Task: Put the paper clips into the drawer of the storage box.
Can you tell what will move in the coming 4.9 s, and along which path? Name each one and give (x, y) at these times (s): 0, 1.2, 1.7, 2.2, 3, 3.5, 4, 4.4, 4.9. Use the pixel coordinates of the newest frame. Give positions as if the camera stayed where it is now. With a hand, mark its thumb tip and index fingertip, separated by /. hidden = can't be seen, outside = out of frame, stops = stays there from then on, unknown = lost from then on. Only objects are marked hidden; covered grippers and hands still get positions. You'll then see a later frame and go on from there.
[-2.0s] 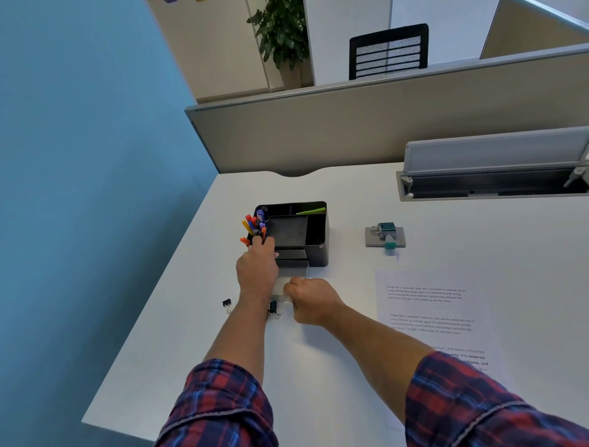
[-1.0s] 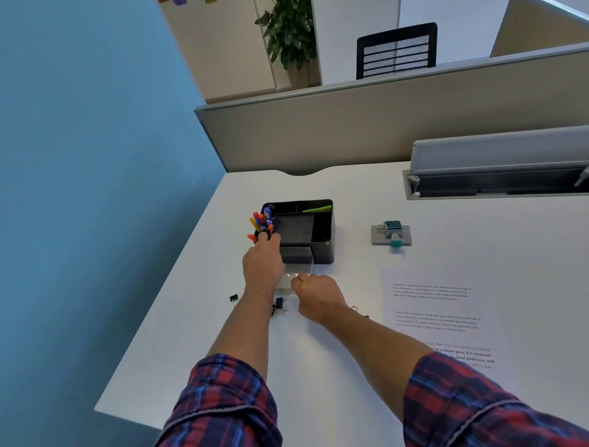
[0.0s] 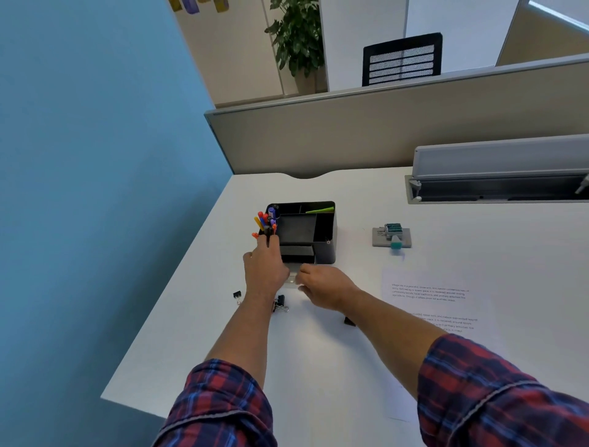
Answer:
black binder clip: (281, 300) (284, 304) (300, 267) hidden hidden (309, 272) (309, 272) (309, 272) hidden
black binder clip: hidden (286, 314) (284, 305) (280, 303) (278, 263) (294, 274) (293, 273) (293, 273) hidden
black binder clip: (350, 322) (350, 322) (350, 322) (350, 322) (350, 322) (350, 322) (332, 309) (308, 302) (296, 259)
left hand: (281, 265)/(275, 242) (278, 310)/(278, 305) (278, 308)/(277, 306) (278, 308)/(275, 305) (280, 271)/(275, 268) (291, 266)/(284, 271) (282, 287)/(270, 294) (295, 310)/(272, 297) (287, 309)/(275, 302)
right hand: (303, 286)/(300, 279) (300, 304)/(294, 300) (295, 270)/(296, 270) (300, 264)/(300, 258) (306, 294)/(306, 290) (352, 342)/(334, 303) (335, 321)/(328, 311) (308, 312)/(305, 303) (294, 264)/(295, 254)

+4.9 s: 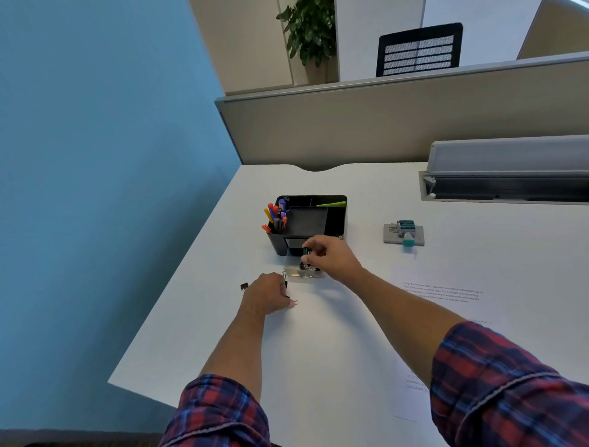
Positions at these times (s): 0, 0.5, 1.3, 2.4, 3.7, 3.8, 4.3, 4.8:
black binder clip: (285, 282) (282, 290) (286, 279) (303, 263) hidden hidden hidden hidden
black binder clip: (306, 253) (307, 259) (308, 264) hidden hidden hidden hidden hidden
small black binder clip: (291, 304) (291, 304) (292, 299) hidden (280, 279) (280, 282) (283, 303) (289, 295)
small black binder clip: (244, 287) (244, 287) (244, 287) (244, 287) (255, 290) (255, 292) (260, 298) (277, 296)
left hand: (295, 303)/(283, 296) (290, 305)/(287, 296) (286, 296)/(288, 292) (294, 260)/(302, 259) (250, 301)/(258, 295) (252, 305)/(259, 298) (264, 318)/(262, 296) (262, 303)/(266, 303)
right hand: (304, 258)/(305, 248) (316, 259)/(305, 249) (292, 309)/(294, 289) (309, 298)/(302, 298) (293, 298)/(280, 279) (296, 299)/(283, 288) (296, 298)/(281, 297) (292, 297)/(283, 293)

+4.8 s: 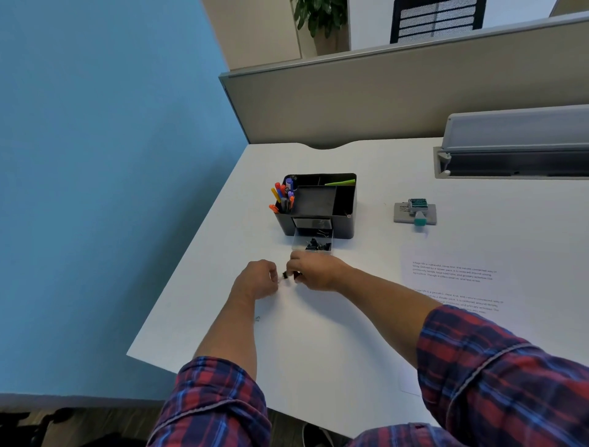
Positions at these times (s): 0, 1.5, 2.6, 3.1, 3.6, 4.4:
small black binder clip: (257, 319) (257, 319) (257, 319) (274, 316) (299, 289) (314, 242)
small black binder clip: hidden hidden (238, 344) (256, 313) (293, 288) (307, 280)
left hand: (271, 282)/(274, 282) (287, 252)/(294, 244) (246, 342)/(225, 316) (255, 328)/(251, 313) (296, 296)/(287, 288) (299, 286)/(301, 279)
right hand: (300, 276)/(291, 272) (315, 279)/(304, 276) (277, 317)/(248, 313) (280, 313)/(279, 309) (305, 291)/(294, 285) (317, 241)/(308, 230)

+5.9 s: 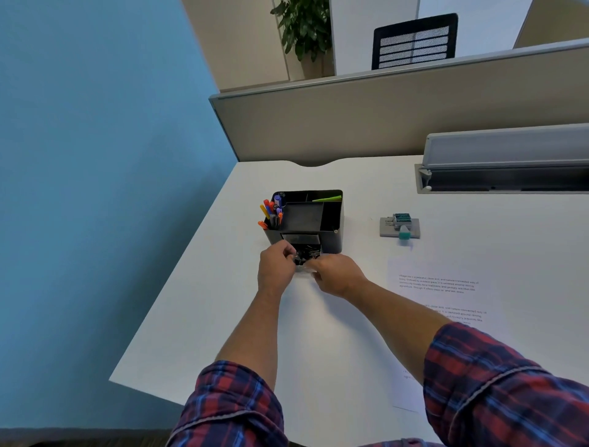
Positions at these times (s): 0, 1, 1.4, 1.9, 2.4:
clear plastic drawer: (305, 257) (307, 253) (309, 250) (309, 247) (309, 245)
left hand: (290, 257)/(294, 254) (290, 258)/(300, 224) stops
right hand: (314, 271)/(303, 263) (307, 288)/(292, 263) (305, 279)/(294, 250) (298, 281)/(293, 248) (313, 274)/(302, 246)

